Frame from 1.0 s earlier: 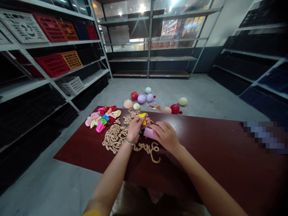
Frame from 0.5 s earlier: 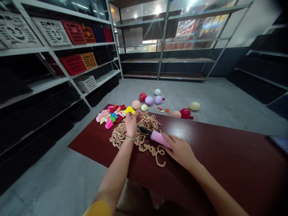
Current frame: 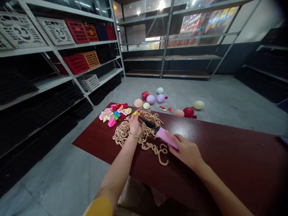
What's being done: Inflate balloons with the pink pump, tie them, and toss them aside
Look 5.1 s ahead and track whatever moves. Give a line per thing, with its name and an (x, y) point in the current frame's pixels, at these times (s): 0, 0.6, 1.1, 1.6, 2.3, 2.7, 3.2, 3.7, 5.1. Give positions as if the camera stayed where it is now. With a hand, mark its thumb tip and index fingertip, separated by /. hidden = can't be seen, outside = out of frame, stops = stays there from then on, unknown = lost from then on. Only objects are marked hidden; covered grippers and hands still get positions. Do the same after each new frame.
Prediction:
yellow balloon: (136, 113) (136, 113) (139, 115) (121, 109) (135, 107) (127, 105) (132, 108) (129, 107) (133, 107)
pink hand pump: (165, 136) (165, 135) (164, 135) (169, 132) (168, 134) (162, 134) (168, 140) (177, 149) hidden
left hand: (137, 112)/(138, 110) (140, 112)/(141, 110) (143, 113)/(146, 113) (134, 111)/(136, 114) (143, 110)/(146, 116) (134, 108)/(138, 113) (139, 109)/(142, 115) (137, 109)/(139, 113) (141, 111)/(143, 116)
right hand: (171, 144)/(167, 132) (172, 143)/(168, 131) (168, 143)/(168, 130) (178, 139)/(177, 131) (175, 142)/(172, 127) (169, 144)/(163, 133) (173, 149)/(168, 134) (183, 160)/(175, 140) unknown

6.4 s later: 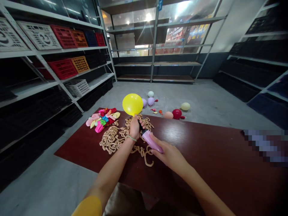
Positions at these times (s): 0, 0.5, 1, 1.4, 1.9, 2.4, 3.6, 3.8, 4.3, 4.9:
yellow balloon: (133, 104) (117, 110) (107, 111) (121, 105) (100, 105) (113, 105) (105, 108) (116, 103) (101, 113) (105, 109)
pink hand pump: (151, 140) (154, 146) (154, 149) (150, 141) (159, 147) hidden (155, 142) (147, 140) (162, 147) (167, 149)
left hand: (137, 114)/(138, 119) (123, 112)/(126, 117) (118, 111)/(121, 116) (131, 114)/(134, 119) (118, 111)/(122, 116) (126, 112)/(130, 118) (122, 113)/(126, 119) (128, 114)/(132, 120) (122, 114)/(124, 118) (123, 113)/(126, 117)
right hand: (153, 151)/(150, 135) (159, 156)/(152, 138) (158, 158)/(152, 139) (152, 151)/(149, 136) (162, 156)/(156, 138) unknown

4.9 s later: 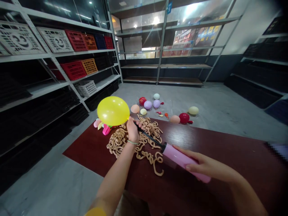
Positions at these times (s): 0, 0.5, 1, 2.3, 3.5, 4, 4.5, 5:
yellow balloon: (113, 111) (136, 105) (104, 123) (137, 105) (106, 112) (129, 103) (113, 120) (129, 104)
pink hand pump: (179, 158) (163, 151) (172, 154) (161, 149) (182, 158) (162, 151) (174, 157) (171, 156)
left hand: (132, 116)/(135, 120) (140, 118)/(143, 124) (129, 117)/(133, 122) (138, 118)/(142, 123) (128, 116)/(132, 120) (136, 118)/(139, 122) (136, 118)/(138, 122) (140, 118)/(142, 122)
right hand: (184, 166)/(173, 145) (164, 160)/(161, 139) (176, 158)/(168, 143) (163, 159)/(160, 139) (188, 168)/(176, 146) (165, 161)/(161, 140) (178, 165)/(169, 144) (175, 167)/(168, 143)

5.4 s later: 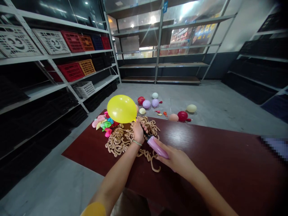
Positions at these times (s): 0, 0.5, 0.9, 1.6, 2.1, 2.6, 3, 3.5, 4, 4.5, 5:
yellow balloon: (122, 109) (125, 108) (127, 108) (115, 109) (114, 109) (129, 104) (104, 101) (104, 100) (127, 97) (179, 116) (181, 121)
pink hand pump: (157, 146) (175, 157) (157, 147) (160, 150) (172, 157) (158, 147) (165, 136) (147, 135) (151, 137) stops
right hand: (160, 157)/(156, 139) (179, 168)/(170, 144) (159, 156)/(157, 137) (162, 159)/(158, 138) (177, 167)/(167, 144) (161, 155)/(159, 136) (172, 146)/(167, 131) (158, 142)/(151, 134) (161, 141)/(158, 131) (166, 139)/(159, 132) (168, 137)/(164, 132)

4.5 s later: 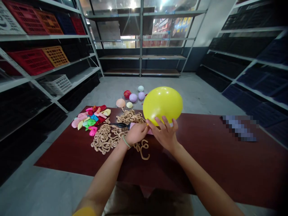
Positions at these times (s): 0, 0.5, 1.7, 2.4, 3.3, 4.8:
yellow balloon: (163, 106) (165, 110) (161, 106) (147, 105) (157, 114) (146, 92)
beige string piece: (144, 151) (144, 151) (144, 151) (144, 143) (138, 110) (141, 119)
left hand: (149, 125)/(147, 132) (152, 128)/(149, 134) (139, 114)/(138, 116) (138, 114)/(137, 115) (141, 117)/(141, 116) (136, 113)/(136, 113)
right hand: (153, 129)/(146, 122) (154, 126)/(150, 123) (149, 136)/(146, 134) (150, 140)/(150, 142) (143, 104)/(143, 108) (144, 113)/(139, 112)

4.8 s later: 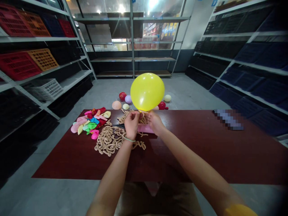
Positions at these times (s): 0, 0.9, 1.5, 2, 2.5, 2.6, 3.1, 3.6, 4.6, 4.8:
yellow balloon: (148, 92) (153, 101) (152, 110) (155, 110) (164, 111) (165, 111) (161, 114) stops
beige string piece: (144, 118) (141, 118) (148, 111) (149, 113) (144, 116) (144, 116) (149, 117) (149, 118) stops
left hand: (139, 112)/(139, 113) (140, 114)/(139, 115) (143, 118)/(146, 112) (150, 117)/(150, 120) (152, 119)/(152, 124) (153, 120)/(153, 125) (149, 116)/(148, 126) (147, 114)/(146, 124) (152, 118)/(149, 119) (149, 118)/(146, 118)
right hand: (147, 112)/(142, 112) (145, 116)/(145, 118) (152, 106)/(151, 107) (152, 107)/(151, 108) (143, 113)/(142, 111) (141, 115)/(140, 114) (148, 108)/(147, 111) (150, 114)/(151, 115) (151, 116)/(152, 117) (149, 118)/(151, 119)

